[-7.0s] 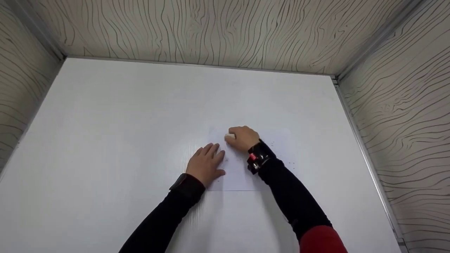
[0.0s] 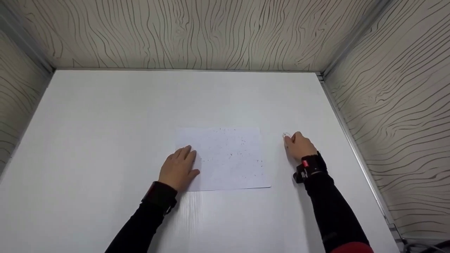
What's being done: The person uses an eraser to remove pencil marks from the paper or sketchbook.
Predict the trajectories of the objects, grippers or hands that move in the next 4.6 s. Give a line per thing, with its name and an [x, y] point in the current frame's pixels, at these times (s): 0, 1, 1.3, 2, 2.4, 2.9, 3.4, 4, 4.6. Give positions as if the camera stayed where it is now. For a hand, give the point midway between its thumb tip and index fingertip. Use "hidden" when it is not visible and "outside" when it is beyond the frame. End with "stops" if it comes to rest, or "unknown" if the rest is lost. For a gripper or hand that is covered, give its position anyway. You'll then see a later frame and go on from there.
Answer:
white sheet of paper: [220, 158] [220, 158] [220, 158] [220, 158] [224, 158] [228, 154] [234, 126] [265, 111] hidden
left hand: [201, 167] [182, 158] [183, 158] [183, 159] [187, 164] [193, 160] [204, 135] [230, 127] unknown
right hand: [293, 147] [263, 155] [262, 155] [262, 155] [265, 154] [270, 151] [283, 143] [285, 145] unknown

